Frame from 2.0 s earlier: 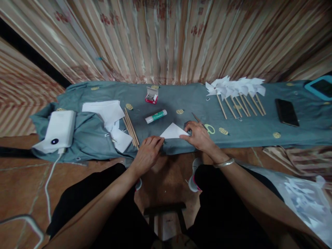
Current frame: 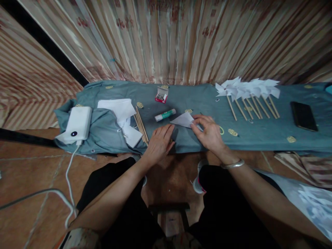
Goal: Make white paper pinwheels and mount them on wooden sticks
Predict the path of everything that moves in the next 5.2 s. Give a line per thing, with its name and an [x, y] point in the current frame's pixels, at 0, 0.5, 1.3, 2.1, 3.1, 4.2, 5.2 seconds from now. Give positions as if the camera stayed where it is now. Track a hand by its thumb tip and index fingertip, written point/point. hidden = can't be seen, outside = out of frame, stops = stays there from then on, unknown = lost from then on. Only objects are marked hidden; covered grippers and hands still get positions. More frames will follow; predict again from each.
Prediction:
white square paper sheet: [184, 121] [183, 125] [183, 134] [178, 133] [178, 133] stops
left hand: [174, 141]/[175, 127] [179, 139]/[186, 128] [176, 141]/[177, 140] [176, 142]/[177, 141] [171, 140]/[174, 137] [176, 142]/[177, 138] [170, 151]/[174, 143]
right hand: [192, 124]/[191, 126] [184, 138]/[181, 134] [195, 141]/[185, 136] [186, 136]/[187, 139] [182, 130]/[182, 131] stops

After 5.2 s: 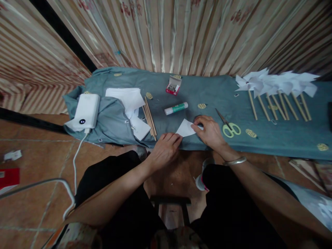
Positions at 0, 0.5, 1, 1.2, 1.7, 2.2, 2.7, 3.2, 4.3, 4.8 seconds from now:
white square paper sheet: [186, 129] [186, 128] [187, 129] [188, 130] [187, 130] [187, 128] [187, 116] [188, 114] [198, 111] [200, 111]
left hand: [179, 147]/[183, 139] [178, 148]/[181, 140] [175, 148]/[179, 140] [173, 147]/[176, 140] [171, 149]/[173, 141] [172, 149]/[173, 143] [172, 132]/[169, 120] [185, 113]/[183, 121] [195, 111]/[191, 113] [198, 112]/[193, 115]
right hand: [193, 125]/[193, 126] [185, 133]/[190, 121] [200, 129]/[202, 119] [203, 128]/[205, 119] [203, 128]/[205, 121] [194, 130]/[192, 124] [200, 120]/[199, 120] [199, 115]/[197, 115] [208, 104]/[210, 111] [227, 99]/[215, 109]

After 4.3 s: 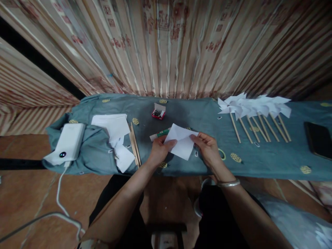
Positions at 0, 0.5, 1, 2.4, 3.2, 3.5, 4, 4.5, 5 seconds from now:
white square paper sheet: [181, 141] [183, 142] [182, 144] [182, 143] [185, 146] [185, 146] [186, 147] [180, 141] [177, 139]
scissors with light green handles: [219, 152] [219, 152] [213, 150] [209, 152] [207, 154] [207, 155] [208, 154] [203, 152] [202, 152]
left hand: [178, 142]/[176, 141] [180, 144]/[177, 144] [181, 147]/[177, 145] [180, 145]/[177, 144] [183, 148]/[179, 148] [183, 149]/[179, 148] [184, 149]/[181, 149] [178, 143]/[176, 143] [175, 142]/[173, 142]
right hand: [190, 136]/[193, 140] [205, 133]/[198, 140] [213, 149]/[213, 145] [211, 151]/[211, 148] [206, 155]/[208, 150] [205, 155]/[209, 153] [205, 155]/[209, 153] [198, 150]/[202, 148] [196, 156]/[197, 151]

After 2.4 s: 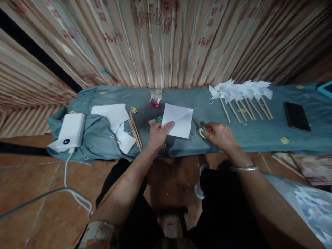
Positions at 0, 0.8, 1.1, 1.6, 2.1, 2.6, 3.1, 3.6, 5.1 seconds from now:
white square paper sheet: [177, 121] [180, 123] [180, 124] [181, 124] [176, 120] [172, 118] [168, 114] [164, 109] [168, 111]
scissors with light green handles: [202, 131] [201, 133] [201, 134] [201, 134] [197, 129] [195, 126] [189, 125] [188, 132] [189, 138]
left hand: [175, 122]/[173, 124] [178, 125]/[175, 127] [178, 125]/[175, 127] [179, 126]/[177, 128] [174, 121]/[172, 123] [171, 120]/[169, 122] [167, 116]/[165, 121] [163, 111]/[162, 116] [166, 113]/[164, 118]
right hand: [203, 131]/[204, 129] [199, 135]/[202, 132] [199, 135]/[202, 134] [199, 135]/[202, 133] [192, 129]/[196, 128] [190, 130]/[191, 130] [187, 128]/[186, 131] [190, 138]/[184, 137] [188, 143]/[183, 142]

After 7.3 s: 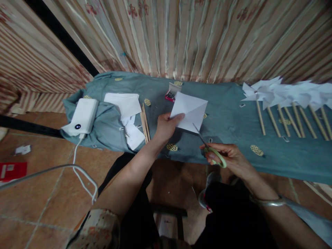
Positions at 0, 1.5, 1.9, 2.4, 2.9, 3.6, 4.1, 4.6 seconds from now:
white square paper sheet: [189, 112] [190, 114] [192, 116] [193, 117] [195, 118] stops
left hand: [185, 114]/[183, 119] [187, 116]/[185, 120] [188, 118]/[186, 123] [189, 119]/[185, 125] [191, 120]/[187, 126] stops

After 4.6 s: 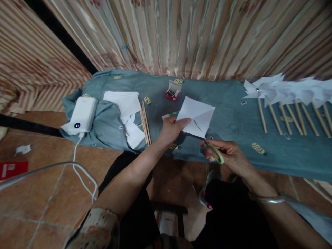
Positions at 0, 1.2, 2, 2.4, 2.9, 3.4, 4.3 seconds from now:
white square paper sheet: [196, 117] [188, 111] [201, 136] [203, 118] [195, 116] [183, 103] [189, 105]
scissors with light green handles: [206, 143] [212, 145] [230, 129] [233, 120] [216, 122] [207, 135] [203, 142]
left hand: [192, 119]/[188, 125] [185, 114]/[181, 120] [199, 136]/[194, 135] [204, 124]/[201, 119] [198, 125]/[194, 120] [187, 110]/[183, 109] [192, 112]/[187, 112]
right hand: [204, 150]/[199, 146] [210, 155]/[204, 148] [215, 138]/[219, 128] [215, 126]/[222, 121] [200, 128]/[207, 122] [199, 143]/[198, 135] [198, 152]/[194, 144]

